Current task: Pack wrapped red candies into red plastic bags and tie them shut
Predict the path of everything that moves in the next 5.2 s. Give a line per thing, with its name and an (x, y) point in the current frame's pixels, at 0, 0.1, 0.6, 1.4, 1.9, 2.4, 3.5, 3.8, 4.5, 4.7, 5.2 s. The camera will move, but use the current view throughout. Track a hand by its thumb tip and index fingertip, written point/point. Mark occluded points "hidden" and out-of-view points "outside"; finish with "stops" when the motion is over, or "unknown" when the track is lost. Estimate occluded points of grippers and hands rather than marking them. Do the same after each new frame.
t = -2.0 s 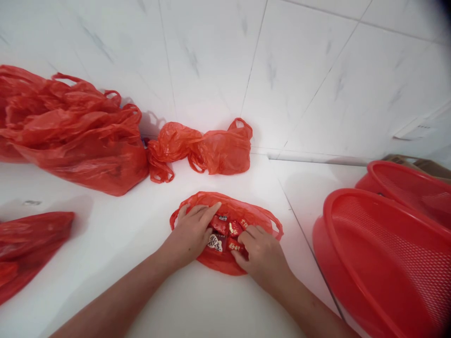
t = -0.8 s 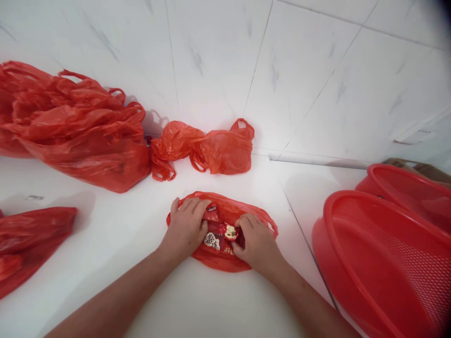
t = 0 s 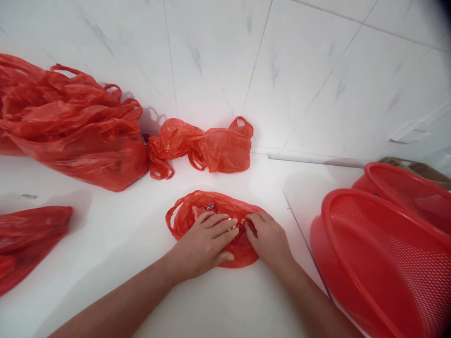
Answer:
red plastic bag: (222, 229) (223, 229) (221, 230) (225, 231) (226, 232) (226, 232) (226, 232) (226, 232) (226, 232) (227, 235) (226, 237)
maroon candy with white label: (214, 240) (214, 240) (214, 240) (214, 240) hidden hidden (218, 248) (219, 246) (220, 240) (219, 238) (218, 236)
red candy with black mark and gold print: (204, 210) (204, 210) (204, 210) (213, 215) (212, 214) stops
red candy with gold lettering: (243, 223) (244, 222) (249, 220) (231, 219) (231, 231) hidden (240, 220) stops
left hand: (230, 250)/(237, 231) (233, 257)/(238, 234) (231, 256)/(237, 236) (206, 217)/(214, 212) (227, 236)/(226, 225) (228, 241)/(220, 249) (221, 251)/(226, 239) (220, 249)/(222, 243) (221, 240)/(222, 241) (218, 233)/(219, 233) (216, 231)/(219, 229)
right hand: (251, 224)/(247, 224) (251, 226)/(246, 222) (252, 222)/(249, 223) (243, 224)/(235, 215) (243, 237)/(237, 239) (234, 242)/(233, 246) (233, 240)/(234, 233) (240, 232)/(242, 229) (239, 238)/(239, 240) (226, 267)/(231, 269) (225, 291)/(220, 299)

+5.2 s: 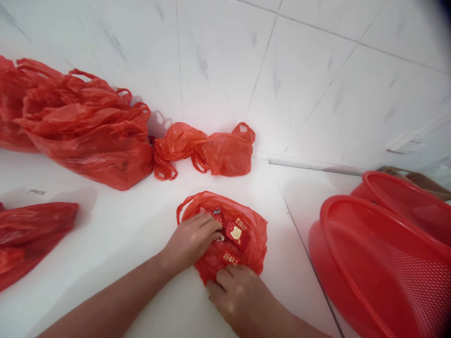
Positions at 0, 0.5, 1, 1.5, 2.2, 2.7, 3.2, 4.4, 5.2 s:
maroon candy with white label: (219, 237) (217, 239) (215, 241) stops
red candy with black mark and gold print: (214, 215) (214, 215) (214, 215) (216, 216) (234, 235) (235, 239) (229, 241) (227, 229) (215, 216)
left hand: (217, 231)/(221, 230) (233, 257)/(237, 256) (230, 252)/(229, 259) (218, 226)/(222, 220) (218, 239)/(229, 228) (233, 254)/(234, 221) (237, 258)/(223, 249) (212, 230)/(218, 230) (207, 225)/(217, 226)
right hand: (225, 291)/(219, 298) (226, 292)/(214, 288) (222, 290)/(221, 300) (224, 273)/(228, 289) (238, 249)/(248, 218) (235, 247)/(235, 232) (240, 245)/(238, 250) (247, 245)/(245, 233) (253, 231)/(246, 221)

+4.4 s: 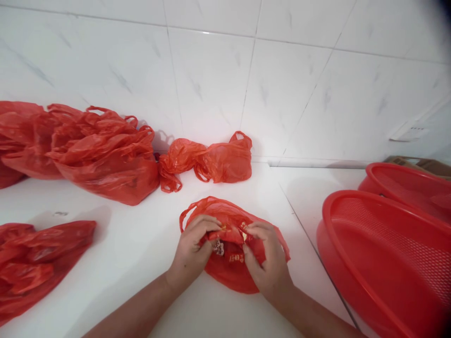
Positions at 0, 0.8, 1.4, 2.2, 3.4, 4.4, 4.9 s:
red candy with black mark and gold print: (230, 233) (219, 223) stops
left hand: (216, 235)/(221, 234) (213, 232)/(222, 232) (226, 238)/(229, 223) (227, 241)/(228, 249) (223, 241)/(227, 243) (233, 255)/(235, 255) (232, 255)/(231, 262)
right hand: (251, 247)/(247, 236) (258, 234)/(251, 226) (253, 235)/(254, 238) (244, 245)/(253, 255) (256, 231)/(252, 226) (241, 255)/(244, 265) (244, 265)/(243, 267)

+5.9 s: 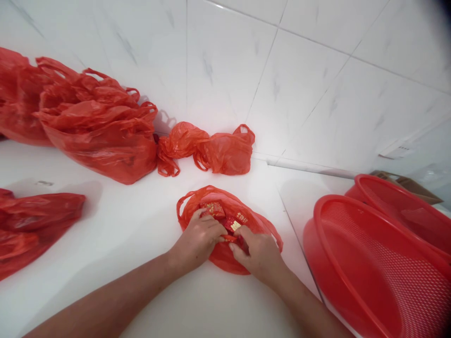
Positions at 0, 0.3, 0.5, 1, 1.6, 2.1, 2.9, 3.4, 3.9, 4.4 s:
maroon candy with white label: hidden hidden hidden hidden hidden (216, 236) (222, 243) (227, 237) (228, 242) (226, 233)
red candy with gold lettering: (228, 238) (228, 241) (228, 241) (227, 243) (229, 248) stops
left hand: (222, 233)/(224, 241) (224, 238)/(226, 244) (224, 238)/(227, 244) (223, 239)/(229, 243) (218, 232)/(224, 234) (216, 242)/(214, 234) (226, 241)/(216, 241) (226, 244)/(227, 237) (225, 242)/(222, 247) (218, 231)/(219, 234)
right hand: (235, 244)/(234, 240) (237, 243)/(236, 247) (236, 242)/(238, 250) (241, 228)/(244, 223) (241, 234)/(243, 225) (238, 233)/(239, 228) (227, 250)/(231, 240) (233, 243)/(237, 253) (235, 240)/(235, 251) (233, 238)/(237, 244)

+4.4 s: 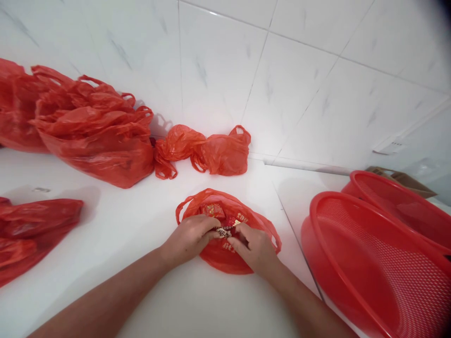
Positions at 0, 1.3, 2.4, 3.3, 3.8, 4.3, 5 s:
red plastic bag: (228, 232) (228, 232) (226, 238) (227, 222) (214, 226) (208, 223) (228, 224)
maroon candy with white label: (223, 233) (218, 238) (214, 238) hidden hidden hidden hidden
left hand: (216, 231)/(217, 234) (215, 230)/(215, 235) (196, 204)/(194, 189) (163, 92)/(151, 66) (156, 177)/(158, 135) unknown
right hand: (231, 238)/(236, 243) (251, 219)/(249, 216) (271, 220)/(274, 212) (342, 192)/(339, 196) (321, 219)/(320, 195) (226, 226)/(239, 186) (261, 210)/(242, 196)

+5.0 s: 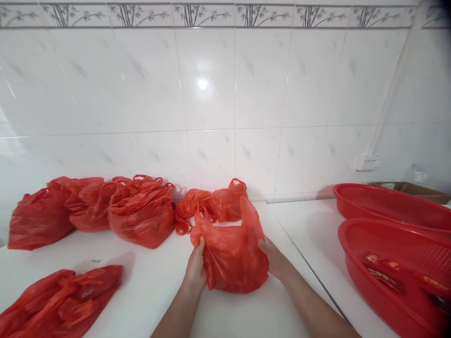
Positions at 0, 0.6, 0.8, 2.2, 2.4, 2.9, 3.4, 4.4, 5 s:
red plastic bag: (235, 256) (241, 262) (244, 257) (240, 245) (241, 247) (240, 249) (240, 251) (246, 261) (251, 265)
left hand: (208, 237)/(211, 233) (223, 239)/(226, 237) (224, 236)/(228, 235) (243, 234)/(233, 216) (241, 231)/(236, 217) (232, 226)/(233, 228) (235, 233)/(235, 232) unknown

